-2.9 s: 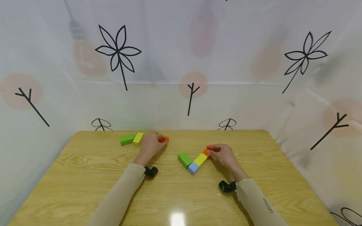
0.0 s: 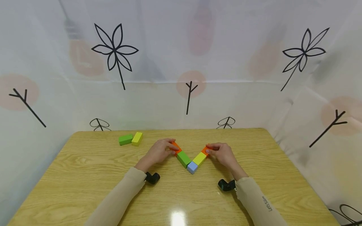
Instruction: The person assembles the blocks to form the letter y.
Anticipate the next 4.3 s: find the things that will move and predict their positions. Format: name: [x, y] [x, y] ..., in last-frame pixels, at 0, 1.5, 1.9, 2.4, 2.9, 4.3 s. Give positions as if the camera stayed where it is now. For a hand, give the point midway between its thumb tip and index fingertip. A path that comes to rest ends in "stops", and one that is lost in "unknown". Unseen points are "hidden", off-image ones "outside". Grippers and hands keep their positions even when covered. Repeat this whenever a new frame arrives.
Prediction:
yellow block: [137, 139] [137, 139] [140, 138] [145, 142] [147, 143] [167, 166]
left hand: [182, 152] [149, 140] [147, 143] [148, 145] [150, 147] [169, 171]

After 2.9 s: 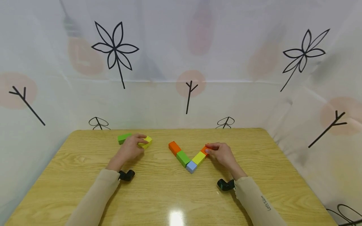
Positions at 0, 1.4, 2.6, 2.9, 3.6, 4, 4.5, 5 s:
yellow block: [147, 142] [166, 165] [182, 175] stops
left hand: [149, 147] [168, 170] [185, 182] [188, 182] [189, 182] [188, 182] [189, 182] [185, 177]

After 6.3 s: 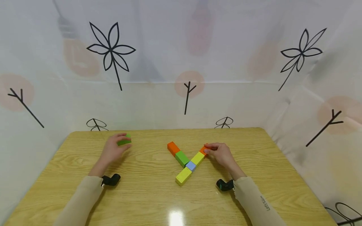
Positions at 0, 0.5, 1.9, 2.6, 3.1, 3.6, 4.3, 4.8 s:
green block: [124, 139] [124, 139] [127, 142] [142, 148] [151, 160] [160, 174] [170, 187] [172, 187]
left hand: [135, 143] [132, 141] [135, 142] [148, 150] [158, 163] [167, 178] [177, 192] [180, 192]

